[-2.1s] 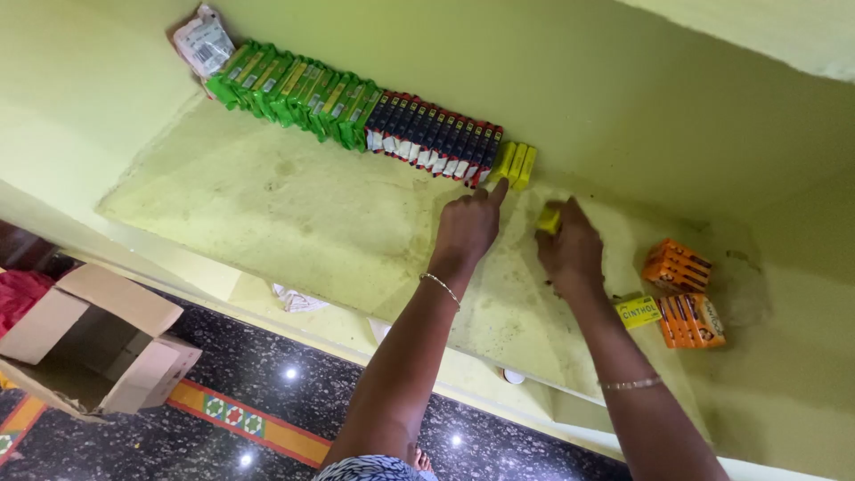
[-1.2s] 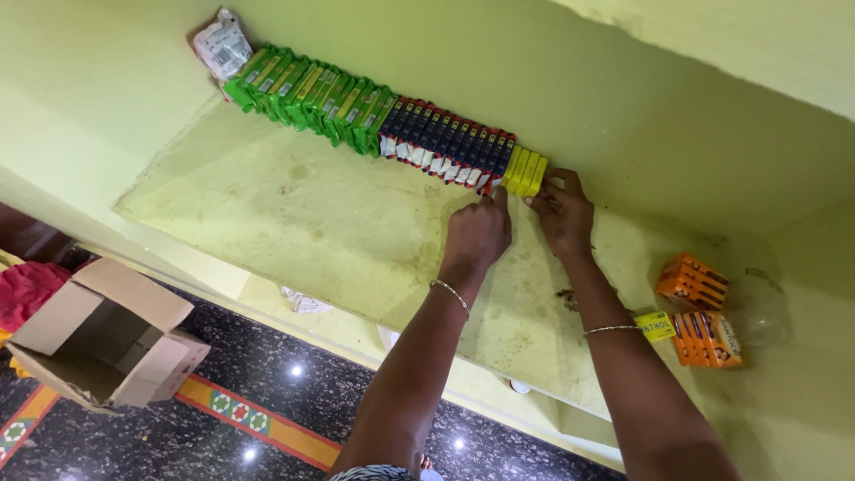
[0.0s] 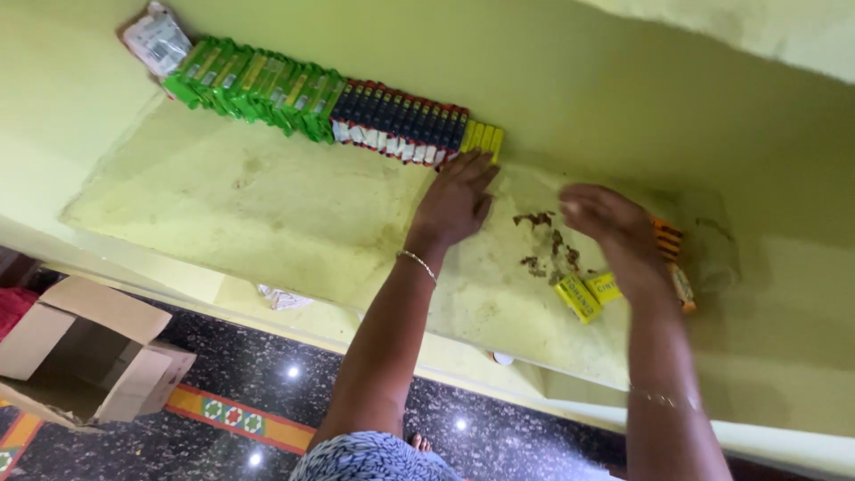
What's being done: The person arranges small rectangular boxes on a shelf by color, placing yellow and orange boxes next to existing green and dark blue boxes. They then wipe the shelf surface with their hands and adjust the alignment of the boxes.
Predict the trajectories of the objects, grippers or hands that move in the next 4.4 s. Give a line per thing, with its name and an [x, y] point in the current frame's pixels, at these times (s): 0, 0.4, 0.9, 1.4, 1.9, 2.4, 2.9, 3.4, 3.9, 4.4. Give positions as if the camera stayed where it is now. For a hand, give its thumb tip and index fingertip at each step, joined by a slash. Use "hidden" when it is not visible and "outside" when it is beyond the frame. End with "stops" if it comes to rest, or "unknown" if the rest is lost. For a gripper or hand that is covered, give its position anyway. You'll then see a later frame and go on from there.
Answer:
yellow Cinthol soap box: [577, 299] [572, 298] [564, 270] [550, 236] [568, 225] [546, 224] [524, 191] [504, 152] [502, 147] [499, 147]
right hand: [578, 214]/[572, 197] [564, 322]/[582, 287] [566, 292]/[578, 270] [539, 258]/[555, 235] [565, 245]/[577, 222] [554, 227]/[551, 200] [517, 215]/[524, 176] [495, 175]/[512, 160] [499, 175]/[504, 157] [502, 180]/[505, 137]

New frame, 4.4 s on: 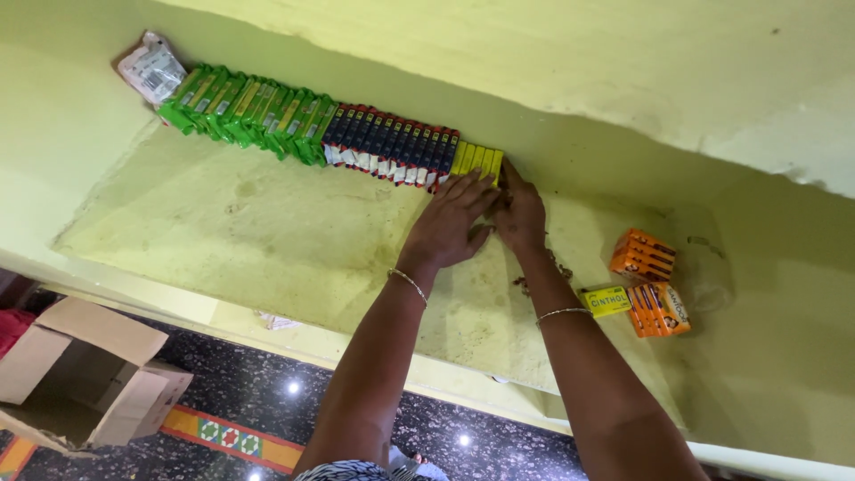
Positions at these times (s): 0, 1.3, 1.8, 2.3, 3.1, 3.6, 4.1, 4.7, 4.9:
yellow Cinthol soap box: [607, 301] [600, 306] [582, 279] [544, 268] [544, 252] [539, 233] [507, 189] [505, 172] [505, 170]
right hand: [499, 199]/[502, 156] [570, 316]/[598, 295] [559, 294]/[586, 272] [563, 289]/[569, 262] [542, 259]/[557, 225] [540, 247]/[555, 235] [508, 209]/[516, 189] [507, 196]/[513, 176] [509, 198]/[511, 175]

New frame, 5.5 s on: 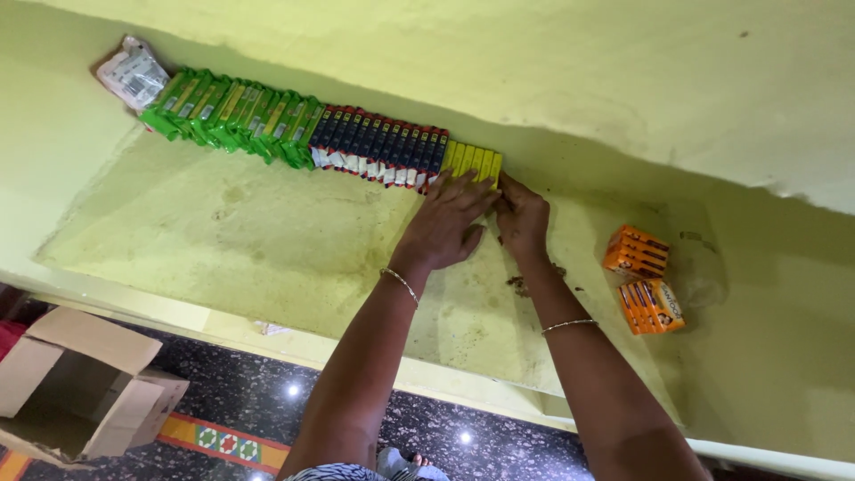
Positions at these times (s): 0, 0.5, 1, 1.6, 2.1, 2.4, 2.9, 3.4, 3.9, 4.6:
orange soap multipack: [636, 253] [636, 253] [636, 253] [636, 253] [636, 253] [636, 253] [624, 250] [556, 240] [528, 253] [531, 242]
right hand: [499, 198]/[500, 168] [500, 199]/[499, 172] [495, 199]/[501, 165] [498, 201]/[506, 163] [495, 197]/[504, 163] [500, 207]/[509, 165] [617, 255]/[628, 221] [531, 264]/[574, 215] [504, 282]/[554, 231] [536, 275]/[555, 232]

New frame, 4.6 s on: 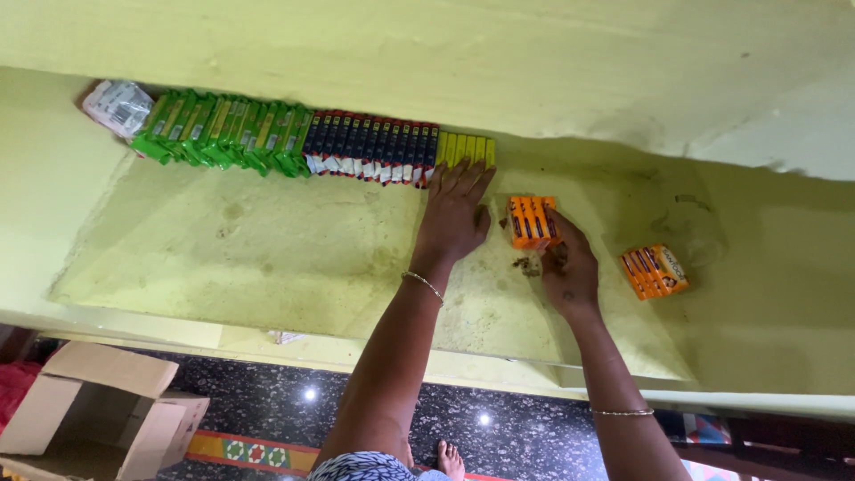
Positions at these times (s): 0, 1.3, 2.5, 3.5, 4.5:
orange soap multipack: [533, 222] [538, 211] [513, 162] [510, 173] hidden
left hand: [484, 207]/[491, 168] [482, 210]/[490, 168] [484, 208]/[490, 169] [486, 211]/[492, 170] [485, 217]/[487, 194]
right hand: [539, 254]/[552, 210] [543, 238]/[554, 206] [494, 186]/[520, 163] [499, 190]/[523, 159] [497, 196]/[509, 177]

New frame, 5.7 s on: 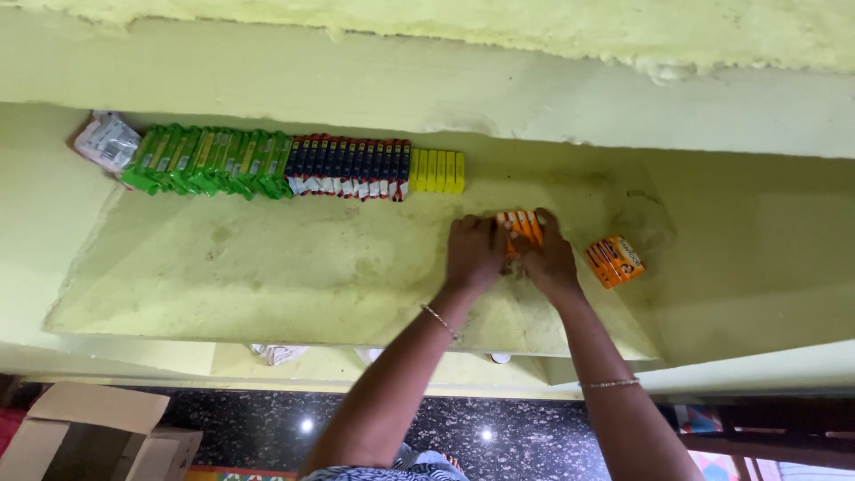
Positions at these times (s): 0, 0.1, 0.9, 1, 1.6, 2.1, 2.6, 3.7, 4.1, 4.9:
orange soap multipack: [521, 230] [520, 232] [528, 255] [528, 255] [534, 262] [531, 264] [525, 265] [528, 263] stops
left hand: [504, 227]/[499, 230] [517, 227]/[502, 222] [515, 259]/[514, 234] [514, 259]/[515, 237] [532, 279]/[518, 245] [539, 284]/[528, 253] [537, 286]/[527, 251] [535, 280]/[524, 251] [555, 274]/[531, 251] [548, 281]/[534, 255]
right hand: [520, 235]/[543, 207] [519, 247]/[539, 209] [525, 272]/[530, 234] [529, 273]/[529, 235] [526, 284]/[530, 238] [543, 278]/[536, 265] [537, 276]/[538, 266] [539, 259]/[537, 249] [548, 261]/[541, 250] [554, 250]/[550, 244]

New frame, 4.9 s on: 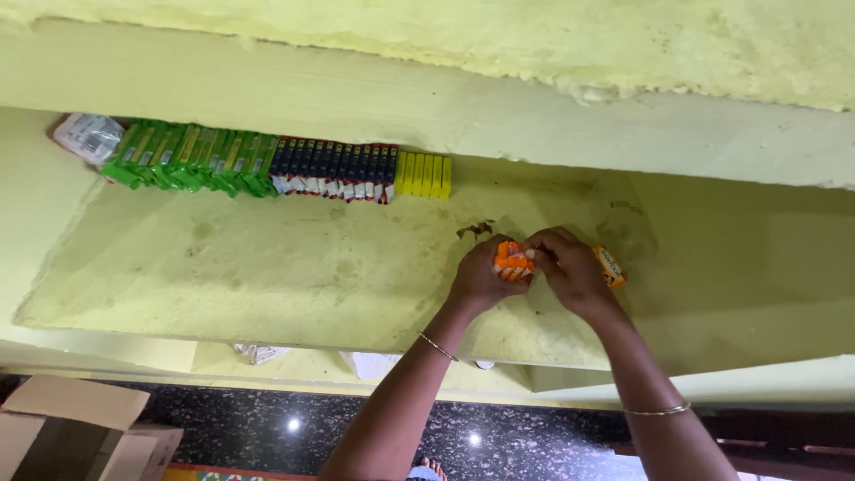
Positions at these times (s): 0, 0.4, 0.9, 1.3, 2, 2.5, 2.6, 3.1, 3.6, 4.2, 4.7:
left hand: [529, 283]/[516, 256] [533, 278]/[512, 243] [518, 263]/[511, 230] [520, 261]/[507, 226] [523, 266]/[523, 239] [520, 264]/[515, 236] [518, 263]/[515, 236] [520, 258]/[508, 235] [509, 255]/[502, 231] [514, 256]/[504, 228] [512, 282]/[502, 222]
right hand: [536, 252]/[532, 245] [537, 260]/[533, 249] [538, 254]/[536, 247] [534, 249]/[533, 246] [536, 253]/[538, 250] [535, 247]/[539, 249] [534, 245]/[538, 249] [528, 246]/[523, 244] [520, 238]/[519, 237] [519, 229]/[515, 236] [521, 253]/[512, 236]

